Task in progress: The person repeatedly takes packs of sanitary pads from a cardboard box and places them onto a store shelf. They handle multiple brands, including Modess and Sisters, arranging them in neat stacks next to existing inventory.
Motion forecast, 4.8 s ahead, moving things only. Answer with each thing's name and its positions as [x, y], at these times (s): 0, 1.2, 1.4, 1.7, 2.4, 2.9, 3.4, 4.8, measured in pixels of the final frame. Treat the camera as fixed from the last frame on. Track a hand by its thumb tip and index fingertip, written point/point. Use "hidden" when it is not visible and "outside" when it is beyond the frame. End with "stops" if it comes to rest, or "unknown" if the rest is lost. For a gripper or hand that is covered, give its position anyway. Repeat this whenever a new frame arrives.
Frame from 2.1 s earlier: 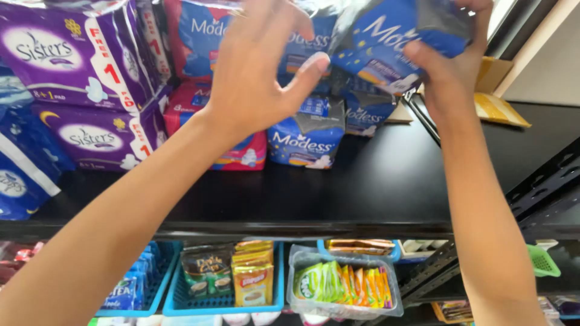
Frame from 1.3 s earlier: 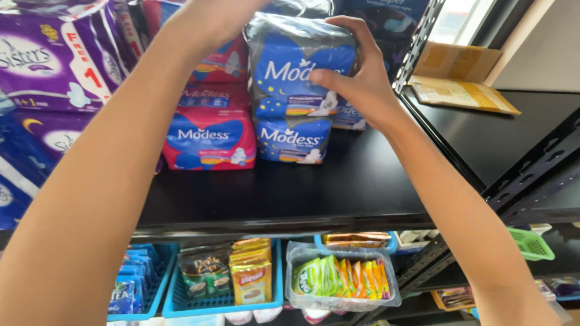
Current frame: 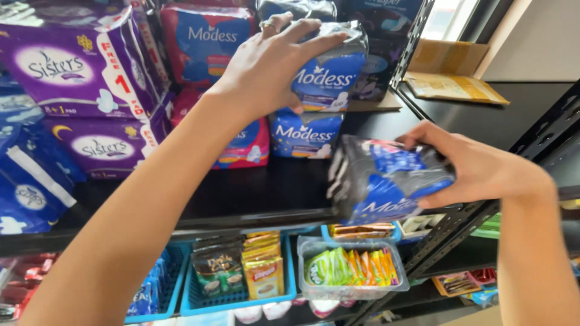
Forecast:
blue and gray Modess pack: [328, 69] hidden hidden hidden hidden hidden outside outside
blue and gray Modess pack: [388, 181] [241, 180] stops
blue and gray Modess pack: hidden hidden outside outside outside outside [540, 206] [303, 61]
left hand: [296, 110]/[345, 33] outside/[569, 319] outside outside outside outside/[518, 320] [491, 274]/[412, 185] [305, 105]/outside
right hand: [413, 205]/[403, 148] [573, 314]/[572, 271] outside outside outside outside [565, 279]/outside [370, 38]/[340, 41]

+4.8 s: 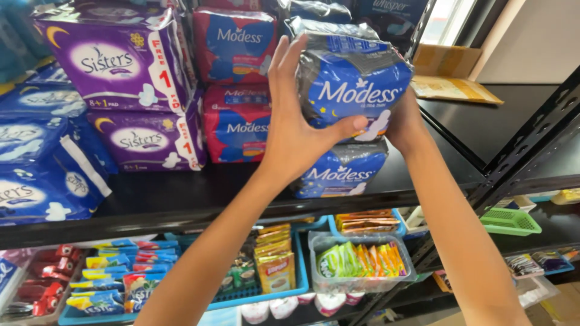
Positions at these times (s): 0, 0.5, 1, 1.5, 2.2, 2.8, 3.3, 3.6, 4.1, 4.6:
blue and gray Modess pack: [353, 89] [352, 79] [295, 74] stops
left hand: [363, 123]/[295, 42] [375, 141]/[375, 87] [409, 191]/[414, 156] outside outside outside outside outside outside outside
right hand: [395, 67]/[367, 68] [380, 97]/[389, 62] [441, 140]/[490, 97] outside outside outside outside outside outside outside

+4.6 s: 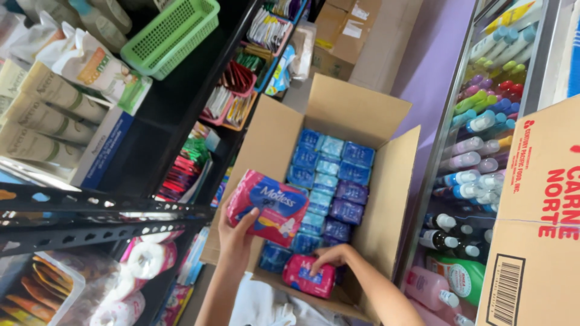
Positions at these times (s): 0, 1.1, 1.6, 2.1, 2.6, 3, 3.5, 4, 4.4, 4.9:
pink Modess pack: [268, 207] outside hidden hidden hidden hidden hidden hidden hidden hidden
pink Modess pack: [309, 275] [214, 236] hidden hidden hidden hidden hidden hidden hidden hidden
left hand: [256, 211]/[241, 190] outside outside unknown
right hand: [312, 274]/[310, 266] [295, 247]/[233, 195] unknown

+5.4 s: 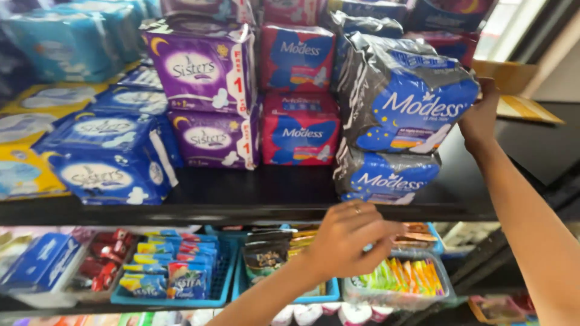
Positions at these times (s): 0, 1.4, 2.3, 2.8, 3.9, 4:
pink Modess pack: [444, 45] [314, 158] [307, 251] [301, 63] [295, 82] [295, 82]
left hand: [392, 241]/[404, 232] [313, 91]/[309, 31] [285, 251]/[260, 218] [290, 103]/[253, 88] [336, 135]/[335, 109] [345, 137]/[346, 115]
right hand: [449, 93]/[470, 80] [330, 54]/[341, 45] [276, 289]/[286, 239] [289, 80]/outside [419, 126]/[416, 104] [415, 127]/[412, 108]

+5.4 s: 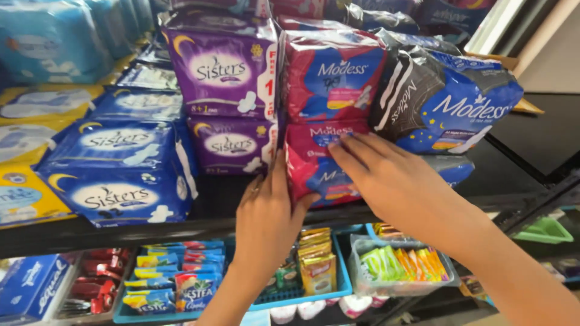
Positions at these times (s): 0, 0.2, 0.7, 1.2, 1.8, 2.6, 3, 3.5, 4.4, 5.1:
pink Modess pack: [324, 165] [327, 165] [271, 186] stops
left hand: [316, 197]/[279, 151] [310, 192]/[286, 173] [370, 204]/[364, 175] outside outside outside outside outside outside outside/[536, 309]
right hand: [368, 185]/[337, 147] [367, 178]/[354, 147] [464, 171]/[542, 134] outside outside outside outside outside outside outside

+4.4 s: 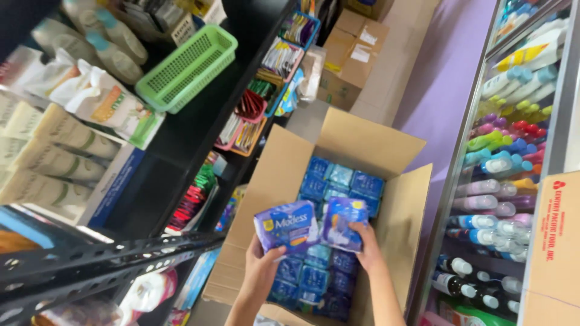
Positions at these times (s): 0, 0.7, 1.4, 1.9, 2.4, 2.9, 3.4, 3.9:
small purple Modess pack: [286, 228] outside hidden hidden hidden hidden hidden hidden
small purple Modess pack: [345, 223] [169, 302] hidden hidden hidden hidden hidden hidden
left hand: [283, 250]/[278, 225] outside unknown
right hand: [352, 225]/[348, 219] outside/[207, 239] unknown

